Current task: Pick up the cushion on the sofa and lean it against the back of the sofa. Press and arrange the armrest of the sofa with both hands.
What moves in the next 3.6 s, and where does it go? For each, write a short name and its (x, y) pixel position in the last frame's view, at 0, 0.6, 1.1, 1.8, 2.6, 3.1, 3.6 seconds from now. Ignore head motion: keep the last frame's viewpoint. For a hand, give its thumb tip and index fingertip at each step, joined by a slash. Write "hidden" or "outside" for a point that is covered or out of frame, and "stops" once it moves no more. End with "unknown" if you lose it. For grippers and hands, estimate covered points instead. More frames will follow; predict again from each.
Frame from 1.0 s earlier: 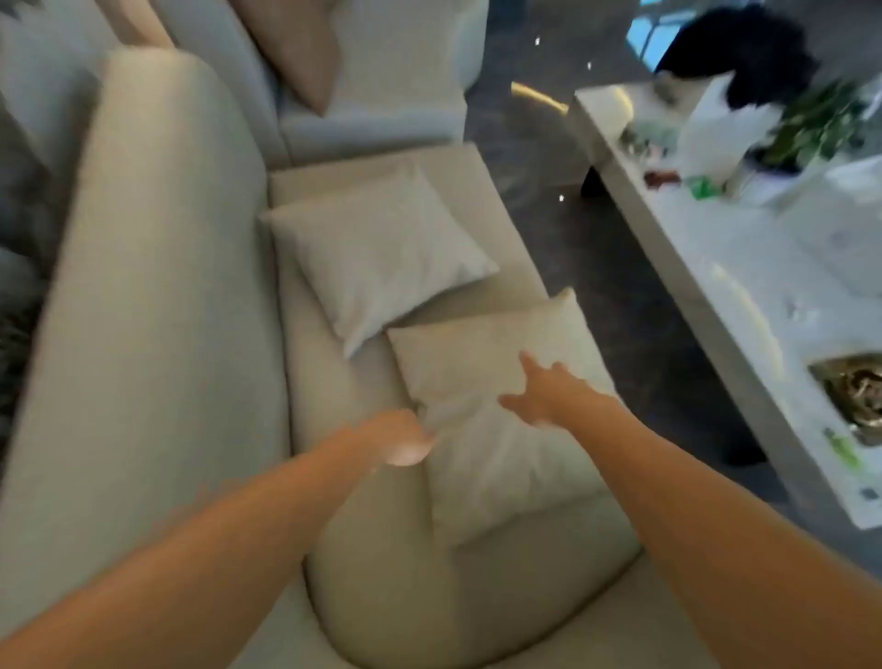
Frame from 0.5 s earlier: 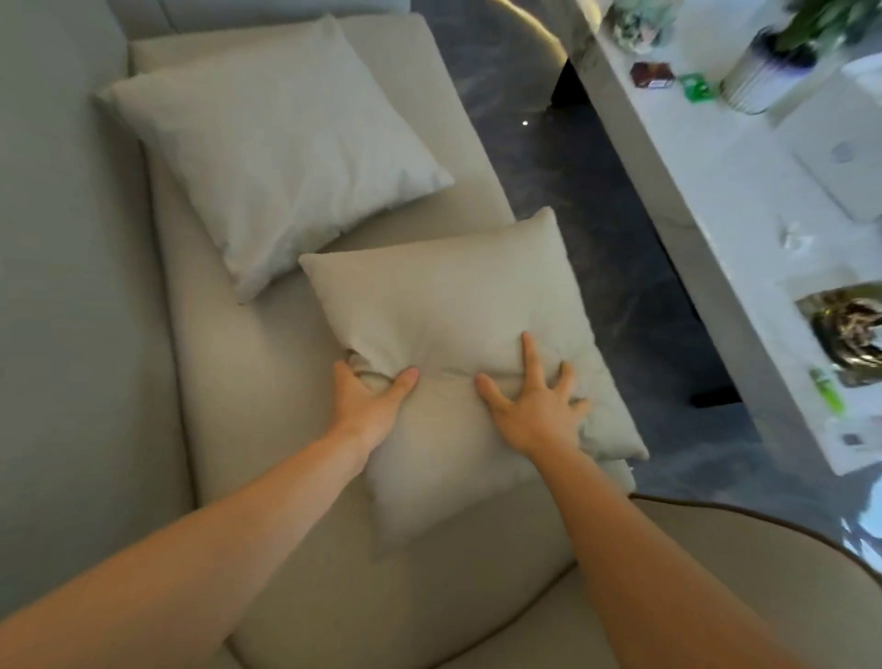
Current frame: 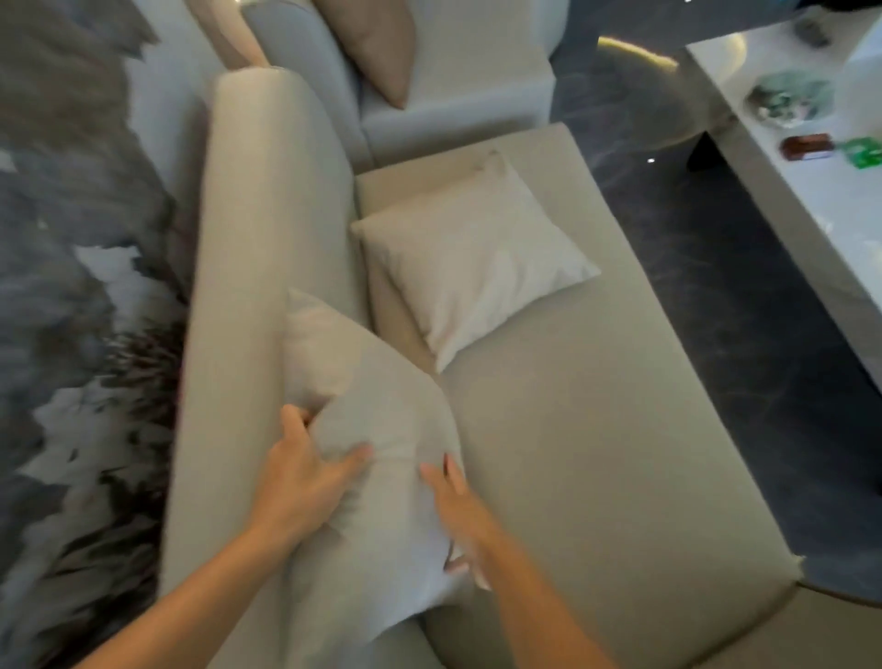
light beige square cushion: (372, 476) (394, 447) stops
light beige square cushion: (471, 255) (471, 255) (461, 264) (340, 208) (353, 228) stops
left hand: (379, 441)/(327, 422) (438, 292)/(402, 287) (459, 286)/(405, 263) (352, 221)/(326, 176) (238, 629)/(203, 591) outside outside
right hand: (430, 458)/(456, 449) (493, 275)/(512, 258) (475, 271)/(512, 245) (382, 244)/(396, 259) (471, 656)/(462, 651) outside outside

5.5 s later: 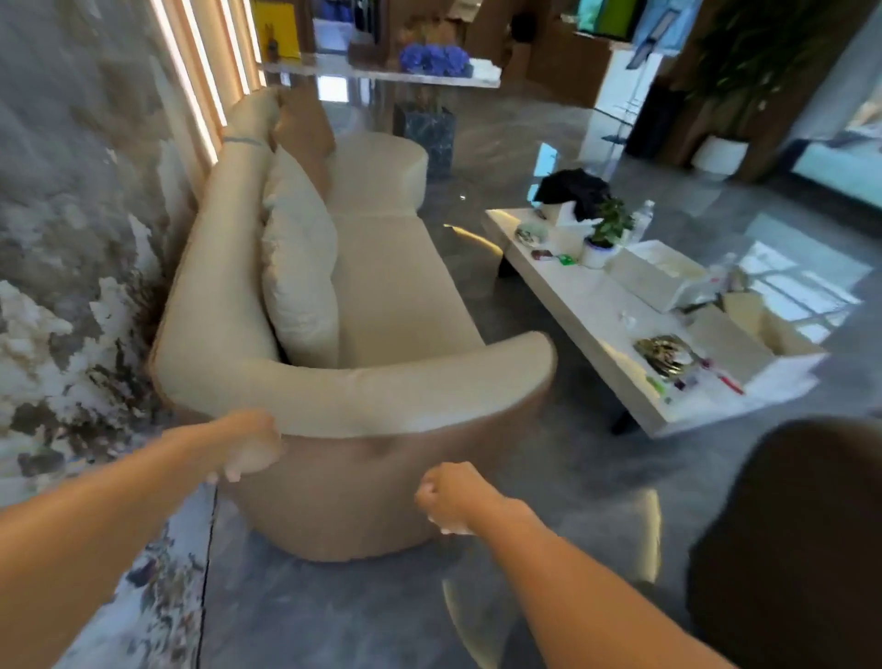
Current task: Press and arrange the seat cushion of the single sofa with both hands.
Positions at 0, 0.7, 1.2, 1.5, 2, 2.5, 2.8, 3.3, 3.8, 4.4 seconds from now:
brown leather armchair: (799, 552) (799, 552) outside outside outside hidden hidden hidden hidden hidden
left hand: (276, 450)/(268, 456) outside outside unknown

